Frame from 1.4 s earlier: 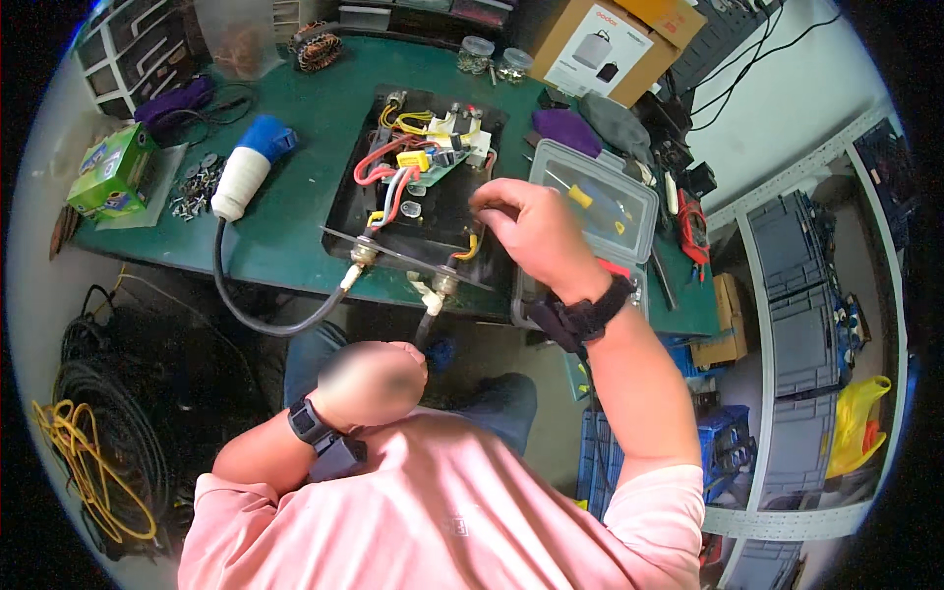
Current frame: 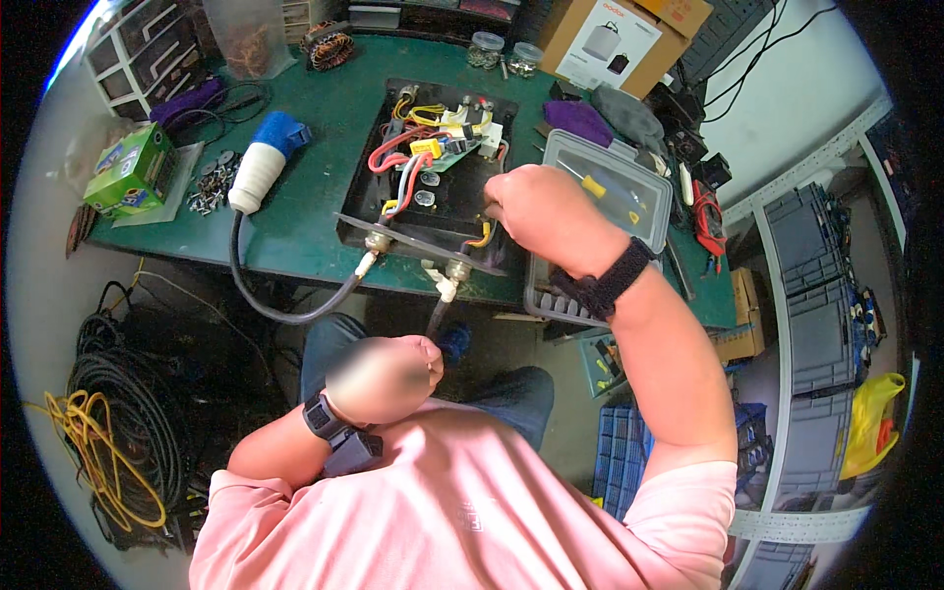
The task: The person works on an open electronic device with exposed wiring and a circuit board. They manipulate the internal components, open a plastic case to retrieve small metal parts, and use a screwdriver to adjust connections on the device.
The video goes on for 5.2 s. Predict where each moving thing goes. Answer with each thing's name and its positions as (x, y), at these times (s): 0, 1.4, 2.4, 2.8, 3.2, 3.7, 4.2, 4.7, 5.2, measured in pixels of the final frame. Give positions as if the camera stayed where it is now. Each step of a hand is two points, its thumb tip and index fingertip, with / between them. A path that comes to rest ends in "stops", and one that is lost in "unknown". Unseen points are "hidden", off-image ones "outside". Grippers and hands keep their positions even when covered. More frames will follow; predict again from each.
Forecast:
handful of metal sockets: hidden (417, 372) (423, 380) (422, 380) (421, 382) (420, 383) (417, 381) (446, 369) (466, 361)
silver metal socket: hidden hidden hidden (554, 235) (575, 228) hidden hidden hidden hidden
silver metal socket: hidden hidden hidden hidden hidden hidden hidden (626, 282) (480, 355)
left hand: (428, 346)/(429, 360) (430, 342)/(441, 364) (438, 362)/(446, 367) (437, 361)/(444, 367) (441, 362)/(448, 368) (436, 363)/(441, 368) (434, 361)/(439, 366) (466, 347)/(469, 350) (473, 304)/(500, 334)
right hand: (500, 205)/(504, 208) (477, 318)/(484, 314) (559, 246)/(558, 248) (561, 239)/(561, 227) (577, 237)/(579, 220) (557, 238)/(558, 241) (560, 242)/(561, 240) (646, 274)/(619, 269) (483, 353)/(483, 339)

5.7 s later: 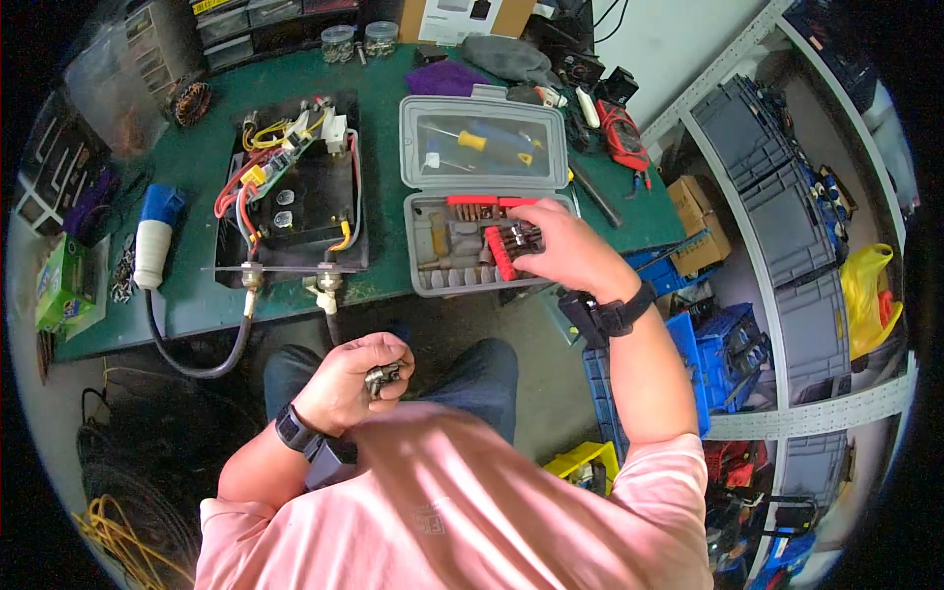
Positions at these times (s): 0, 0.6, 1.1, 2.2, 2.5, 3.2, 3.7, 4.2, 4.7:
handful of metal sockets: (382, 379) (376, 379) (371, 383) (371, 387) (395, 344) hidden hidden hidden hidden
red bit holder strip: (500, 252) (505, 254) (439, 223) (438, 240) (446, 219) stops
left hand: (393, 346)/(400, 353) (388, 349)/(393, 355) (384, 354)/(390, 357) (386, 359)/(392, 361) (425, 356)/(426, 361) (457, 253)/(454, 237) (459, 263)/(462, 238) (458, 276)/(472, 245) (449, 286)/(459, 249)
right hand: (519, 262)/(513, 215) (520, 256)/(519, 231) (452, 208)/(450, 194) (421, 217)/(428, 194) (528, 238)/(529, 218) (587, 356)/(588, 337) (582, 352)/(581, 334) (554, 242)/(546, 227) (544, 233)/(538, 225)

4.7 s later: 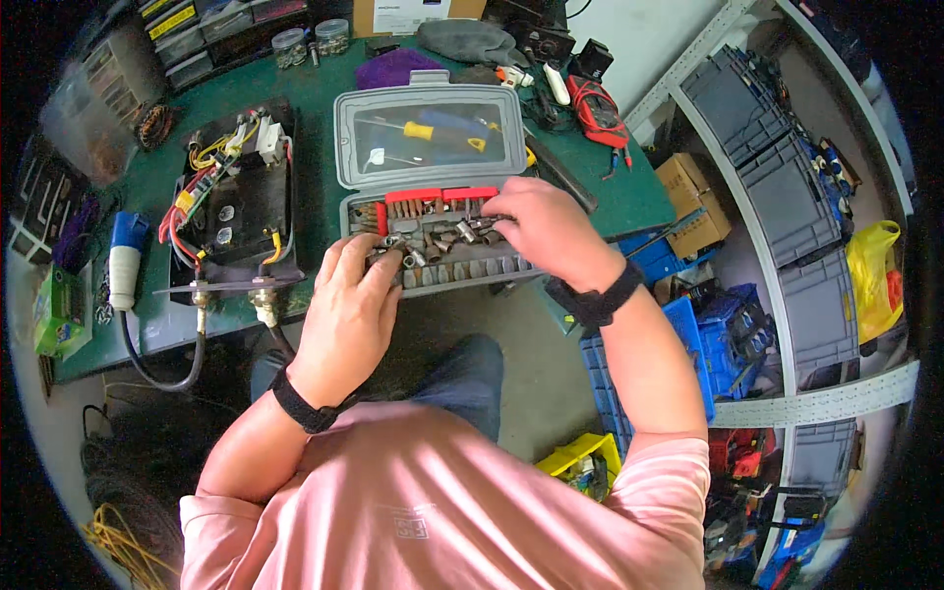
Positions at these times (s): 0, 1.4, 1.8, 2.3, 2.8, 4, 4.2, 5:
red bit holder strip: (469, 193) (469, 193) (469, 193) (469, 193) (469, 193) (469, 193) (469, 194) (515, 151)
short silver socket: hidden (516, 195) (564, 169) (607, 174) (607, 185) (507, 183) hidden hidden
left hand: (390, 291)/(395, 252) (214, 350)/(213, 336) stops
right hand: (501, 225)/(494, 217) (519, 203)/(515, 193) (576, 162)/(560, 159) (626, 170)/(606, 161) (623, 181)/(598, 170) (499, 192)/(501, 180) (486, 200)/(488, 187) (537, 167)/(535, 154)

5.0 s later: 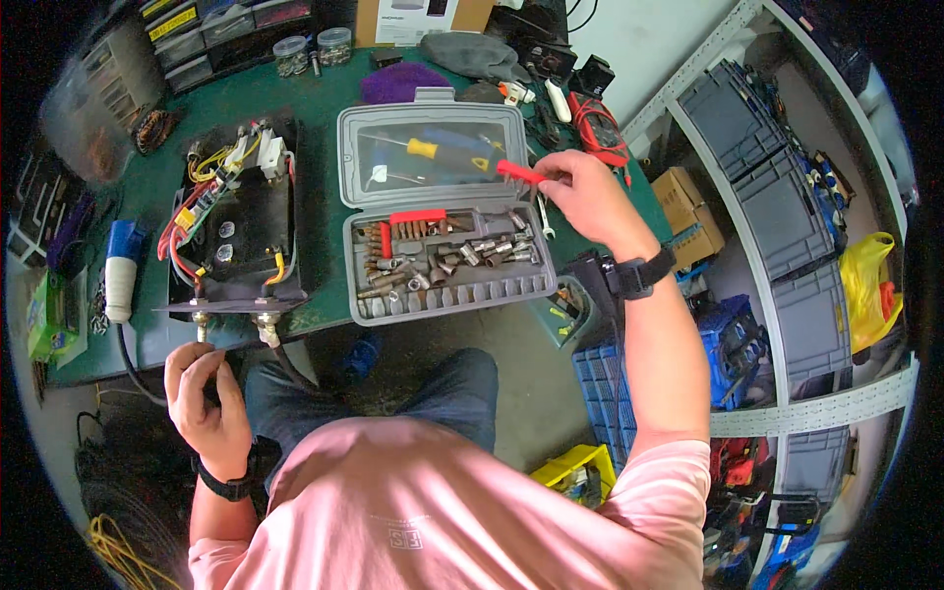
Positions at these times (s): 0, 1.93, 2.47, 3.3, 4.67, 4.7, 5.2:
red bit holder strip: (519, 173) hidden hidden hidden (469, 215) (469, 215) (494, 214)
brownish nut driver bit: hidden (471, 228) (309, 232) (286, 240) (504, 256) (504, 257) hidden
left hand: (218, 367)/(214, 354) (217, 374)/(213, 363) (209, 380)/(200, 369) (193, 384)/(184, 375) (202, 375)/(198, 362) stops
right hand: (540, 187)/(537, 175) (479, 229)/(475, 215) (328, 231)/(317, 222) (293, 231)/(287, 232) (510, 252)/(511, 234) (510, 253)/(511, 235) (500, 206)/(493, 198)

